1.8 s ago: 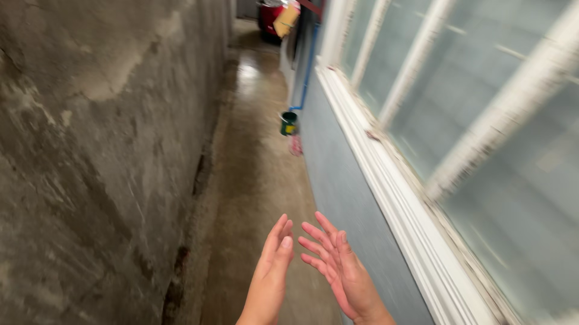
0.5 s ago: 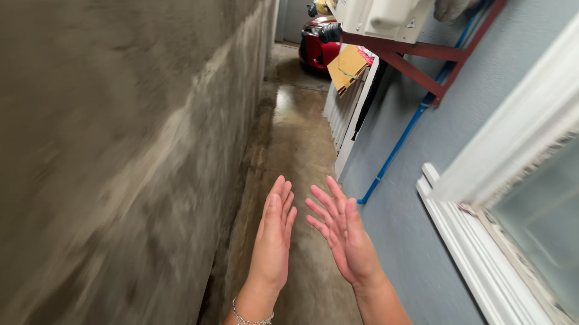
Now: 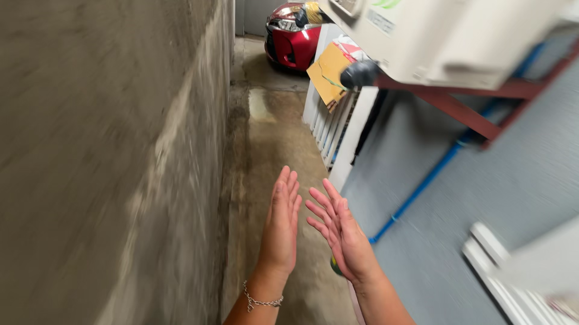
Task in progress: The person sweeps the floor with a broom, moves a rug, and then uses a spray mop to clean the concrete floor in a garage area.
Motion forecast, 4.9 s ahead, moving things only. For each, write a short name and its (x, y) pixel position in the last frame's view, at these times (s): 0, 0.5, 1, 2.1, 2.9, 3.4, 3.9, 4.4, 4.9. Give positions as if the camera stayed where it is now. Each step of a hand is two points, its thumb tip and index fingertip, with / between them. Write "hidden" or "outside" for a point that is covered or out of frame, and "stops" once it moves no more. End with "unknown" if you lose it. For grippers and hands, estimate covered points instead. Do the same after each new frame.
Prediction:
left hand: (276, 186)/(286, 168) (264, 85)/(271, 84) (268, 45)/(276, 47) (276, 11)/(282, 14) (298, 4)/(304, 9) (321, 6)/(327, 11) (342, 24)/(346, 30) (357, 42)/(359, 48) (357, 46)/(358, 52)
right hand: (345, 200)/(325, 183) (298, 95)/(291, 92) (288, 54)/(286, 55) (295, 16)/(295, 19) (312, 10)/(313, 14) (333, 12)/(336, 17) (355, 41)/(355, 46) (357, 66)/(354, 73) (357, 78)/(356, 78)

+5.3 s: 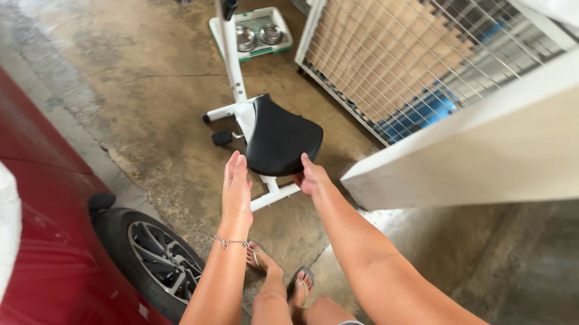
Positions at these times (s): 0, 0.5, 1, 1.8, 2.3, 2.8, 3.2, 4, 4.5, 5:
white exercise bike with black seat: (258, 128) (285, 166) (301, 183) (260, 142) (244, 101) (242, 78) (262, 91) (339, 140) (278, 86) (278, 86)
gray-green woven rug: hidden (177, 9) outside outside (225, 20) (225, 27) (250, 60) (302, 139) (363, 119) (363, 119)
left hand: (240, 158)/(239, 152) (315, 189)/(308, 177) (321, 164)/(315, 152) outside outside outside (261, 23)/outside (321, 59)/(332, 50) outside outside
right hand: (303, 154)/(298, 160) (353, 202)/(345, 213) (372, 205)/(391, 207) outside outside outside outside (331, 42)/(333, 50) outside outside

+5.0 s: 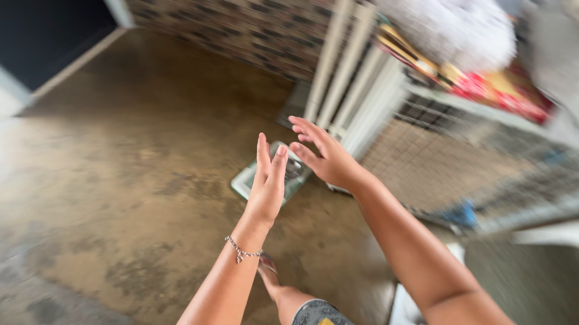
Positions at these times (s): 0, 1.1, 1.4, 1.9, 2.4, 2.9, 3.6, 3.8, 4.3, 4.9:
left hand: (280, 150)/(263, 137) outside outside outside outside outside outside outside outside outside
right hand: (293, 149)/(293, 119) outside outside outside outside outside outside outside outside outside

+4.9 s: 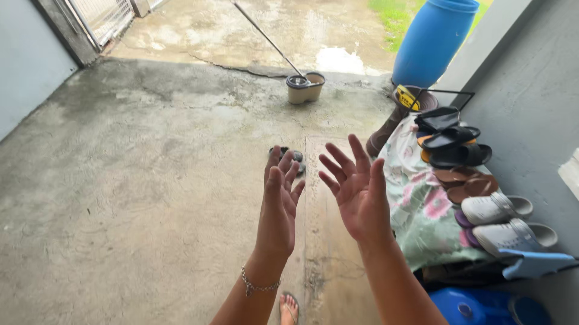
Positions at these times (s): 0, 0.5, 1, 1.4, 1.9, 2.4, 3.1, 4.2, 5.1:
spin mop with beige and steel handle: (276, 49) (276, 49) (276, 49) (276, 49) (276, 49) (276, 49) (277, 54) (325, 48) (328, 47)
left hand: (272, 170)/(277, 148) (225, 52)/(235, 52) (228, 8)/(238, 13) outside outside outside/(228, 3) (250, 8)/(248, 11) outside outside
right hand: (384, 160)/(349, 135) (288, 50)/(275, 47) (270, 7)/(266, 11) outside outside outside (249, 2)/(256, 3) (317, 5)/(321, 6) outside

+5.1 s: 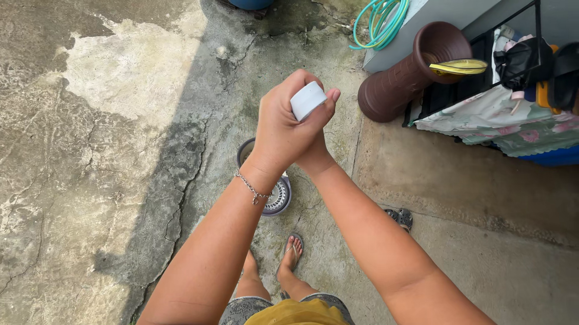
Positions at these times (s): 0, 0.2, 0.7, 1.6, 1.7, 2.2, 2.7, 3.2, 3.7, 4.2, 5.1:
spin mop with beige and steel handle: (297, 126) (296, 127) (286, 103) (288, 112) (287, 115) (288, 121) (298, 121) (278, 139) (282, 127) (290, 136) (283, 151)
left hand: (338, 96)/(318, 96) (334, 97)/(316, 98) (268, 131)/(271, 116) (272, 146)/(265, 142) (269, 150)/(262, 144) (275, 72)/(271, 43) (336, 104)/(317, 110) (297, 121)/(287, 125) (310, 115)/(294, 107) (319, 119)/(301, 120) (303, 147)/(298, 139)
right hand: (272, 118)/(278, 100) (267, 123)/(277, 102) (259, 102)/(267, 102) (264, 95)/(272, 97) (263, 100)/(272, 102) (284, 97)/(296, 85) (284, 119)/(294, 99) (267, 128)/(271, 118) (265, 109)/(271, 90) (304, 113)/(277, 106) (266, 158)/(264, 143)

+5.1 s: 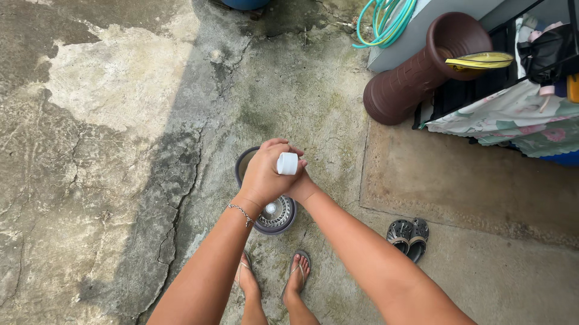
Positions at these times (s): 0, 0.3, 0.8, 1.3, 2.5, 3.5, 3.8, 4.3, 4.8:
spin mop with beige and steel handle: (284, 165) (309, 124) (280, 157) (279, 168) (284, 175) (303, 153) (283, 168) (287, 151) (303, 149)
left hand: (308, 164)/(301, 155) (355, 113)/(325, 103) (298, 139)/(285, 144) (293, 159)/(283, 159) (297, 166)/(288, 165) (319, 137)/(306, 133) (295, 151)/(284, 152) (307, 146)/(296, 140) (320, 140)/(308, 129)
right hand: (264, 175)/(261, 158) (277, 139)/(275, 127) (298, 139)/(270, 143) (279, 157)/(266, 154) (291, 167)/(274, 164) (279, 156)/(274, 148) (271, 169)/(263, 167) (262, 153)/(267, 138) (275, 155)/(281, 140)

